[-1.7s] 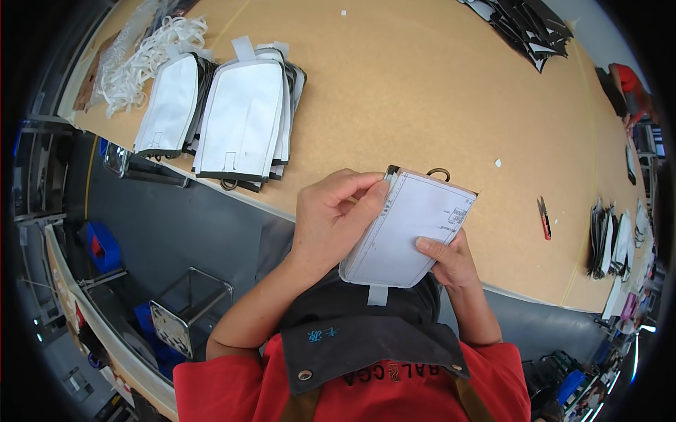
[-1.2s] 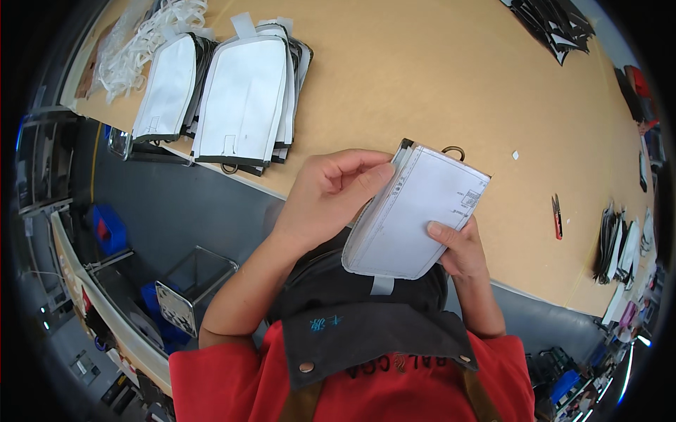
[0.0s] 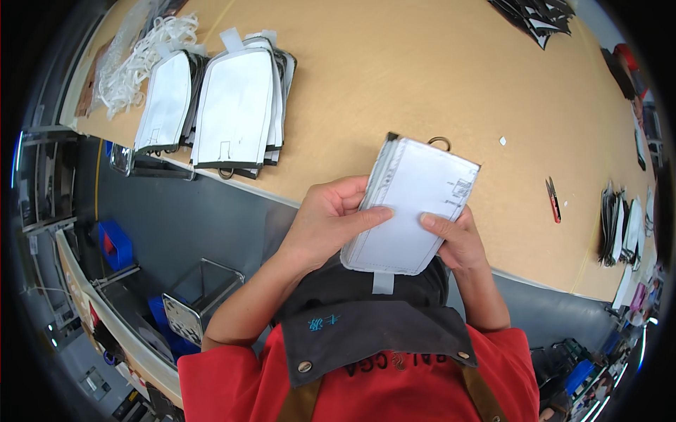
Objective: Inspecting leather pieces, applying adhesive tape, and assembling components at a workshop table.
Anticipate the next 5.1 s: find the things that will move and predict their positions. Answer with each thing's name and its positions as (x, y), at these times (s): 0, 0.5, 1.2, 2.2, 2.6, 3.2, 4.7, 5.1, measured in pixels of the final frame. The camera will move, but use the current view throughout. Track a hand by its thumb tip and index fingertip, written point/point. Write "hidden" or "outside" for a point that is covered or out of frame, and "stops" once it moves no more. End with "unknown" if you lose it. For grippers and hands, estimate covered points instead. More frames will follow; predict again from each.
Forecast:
white-lined dark leather panel with metal ring: (410, 207) (409, 209) (409, 207) (408, 204) (411, 193) (409, 192) (379, 197) (380, 199)
left hand: (386, 215)/(392, 188) (392, 210)/(392, 179) (373, 177)/(386, 174) (377, 183)/(378, 171) (377, 164)/(374, 149) (384, 161)/(370, 130) (351, 195)/(354, 175) (359, 198)/(360, 178)
right hand: (424, 218)/(419, 186) (422, 215)/(417, 186) (425, 211)/(420, 183) (418, 218)/(415, 187) (411, 209)/(412, 180) (408, 207)/(406, 178) (429, 172)/(402, 170) (416, 173)/(403, 160)

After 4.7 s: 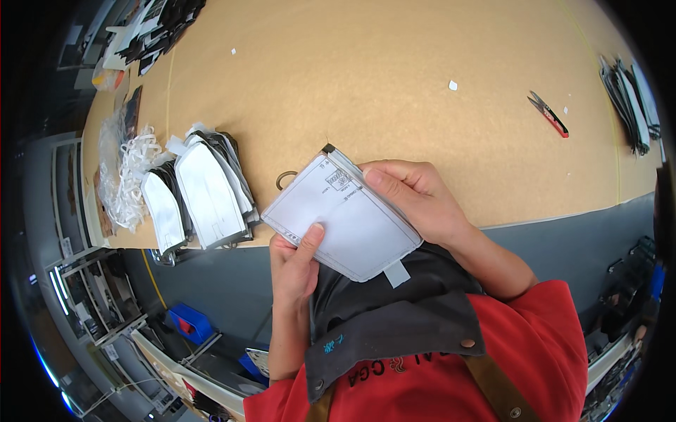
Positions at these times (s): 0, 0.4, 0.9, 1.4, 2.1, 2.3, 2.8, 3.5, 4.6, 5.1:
white-lined dark leather panel with metal ring: (340, 217) (345, 217) (349, 217) (338, 210) (330, 210) (338, 212) (317, 204) (381, 165) (385, 150) (380, 150)
left hand: (319, 226)/(319, 204) (328, 224)/(327, 204) (334, 223)/(330, 202) (316, 218)/(316, 197) (307, 217)/(303, 194) (314, 220)/(309, 195) (287, 211)/(283, 188) (351, 216)/(347, 184) (344, 206)/(314, 169) (341, 213)/(318, 191)
right hand: (369, 174)/(349, 183) (359, 181)/(347, 172) (353, 185)/(346, 153) (369, 205)/(356, 175) (378, 218)/(376, 178) (366, 214)/(361, 163) (383, 220)/(377, 182) (402, 164)/(394, 143) (412, 152)/(404, 133) (400, 153)/(396, 130)

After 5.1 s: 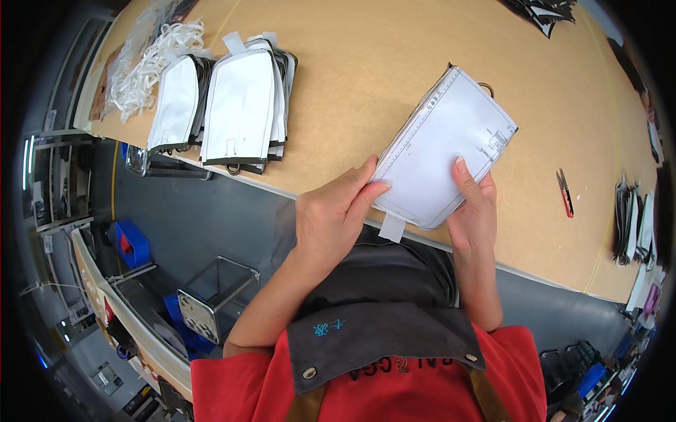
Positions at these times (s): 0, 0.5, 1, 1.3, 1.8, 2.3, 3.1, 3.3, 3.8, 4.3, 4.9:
white-lined dark leather panel with metal ring: (444, 149) (367, 139) (350, 138) (374, 160) (393, 192) (472, 146) (374, 238) (368, 225) (384, 229) (378, 228) (382, 223)
left hand: (380, 186)/(369, 155) (345, 151)/(353, 139) (334, 159)/(338, 140) (357, 184)/(363, 161) (353, 176)/(326, 124) (345, 163)/(313, 93) (354, 228)/(351, 194) (345, 202)/(345, 165) (357, 201)/(365, 153) (350, 196)/(359, 160) (354, 192)/(348, 148)
right hand: (460, 160)/(456, 140) (419, 189)/(410, 155) (413, 189)/(424, 154) (409, 173)/(421, 122) (427, 192)/(460, 136) (516, 168)/(505, 129) (398, 223)/(386, 185) (398, 204)/(387, 178) (413, 209)/(409, 177) stops

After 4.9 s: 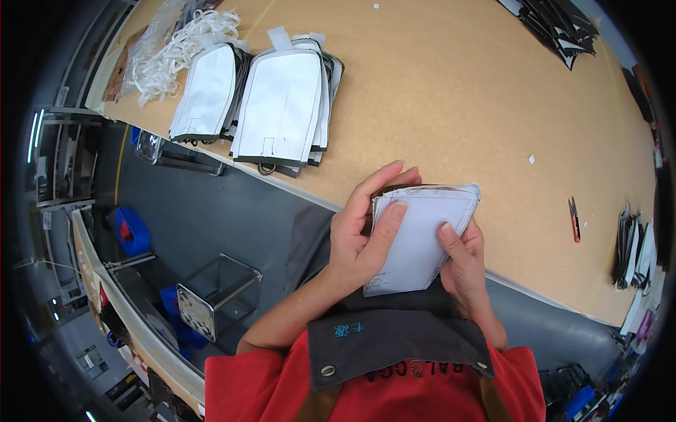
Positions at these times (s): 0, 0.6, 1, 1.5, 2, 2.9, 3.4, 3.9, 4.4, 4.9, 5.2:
white-lined dark leather panel with metal ring: (418, 237) (402, 230) (413, 241) (423, 246) (413, 248) (407, 260) (400, 285) stops
left hand: (399, 207)/(396, 163) (384, 194)/(373, 160) (377, 205)/(386, 195) unknown
right hand: (443, 223)/(437, 197) (426, 219)/(423, 191) (443, 207)/(434, 177) (445, 211)/(434, 188) (446, 214)/(435, 189) (422, 272)/(425, 234) (406, 290)/(409, 255) (408, 280)/(412, 250) (407, 283)/(411, 254) (404, 280)/(407, 254) (401, 284)/(401, 258)

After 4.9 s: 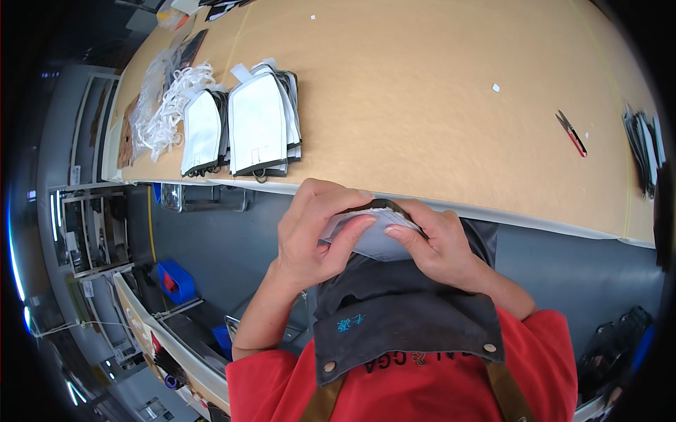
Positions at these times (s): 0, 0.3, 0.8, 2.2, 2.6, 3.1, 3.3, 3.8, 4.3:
white-lined dark leather panel with metal ring: (376, 228) (380, 229) (375, 226) (384, 222) (376, 221) (375, 225) (378, 242) (380, 249) (380, 247)
left hand: (369, 218)/(365, 205) (369, 219)/(376, 207) (370, 222)/(367, 205) (382, 225)/(365, 185) (369, 219)/(344, 180) (369, 233)/(347, 206) (369, 256)/(358, 247) (369, 263)/(368, 264) (364, 262)/(378, 262)
right hand: (388, 231)/(386, 207) (385, 235)/(380, 212) (384, 235)/(378, 212) (418, 202)/(412, 198) (407, 213)/(400, 195) (407, 231)/(394, 220) (408, 253)/(398, 249) (408, 261)/(397, 266) (407, 256)/(395, 263)

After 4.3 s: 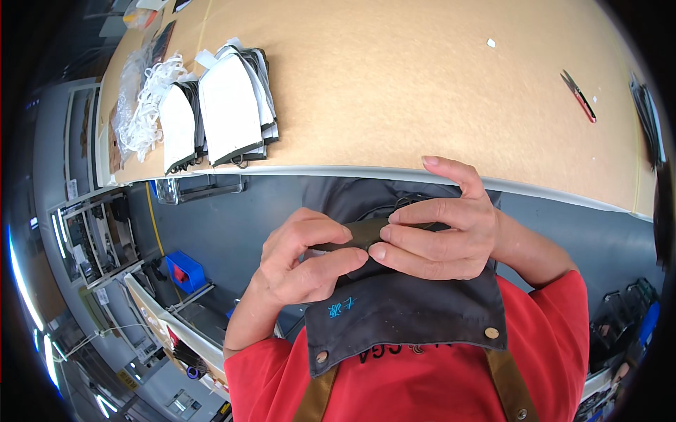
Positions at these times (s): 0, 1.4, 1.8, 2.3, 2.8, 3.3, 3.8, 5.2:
white-lined dark leather panel with metal ring: (365, 233) (360, 233) (363, 229) (350, 231) (351, 223) (348, 226) (339, 221) (348, 225)
left hand: (351, 249)/(364, 252) (343, 237)/(334, 237) (336, 234)/(322, 231) (348, 234)/(340, 235) (345, 227)/(338, 224) (338, 232)/(323, 227) (336, 226)/(324, 223) (328, 230)/(327, 231)
right hand: (397, 241)/(383, 252) (396, 239)/(382, 232) (391, 244)/(377, 248) (382, 234)/(370, 235) (377, 230)/(368, 230) (366, 250)/(353, 214) (371, 236)/(349, 224) (370, 237)/(361, 213)

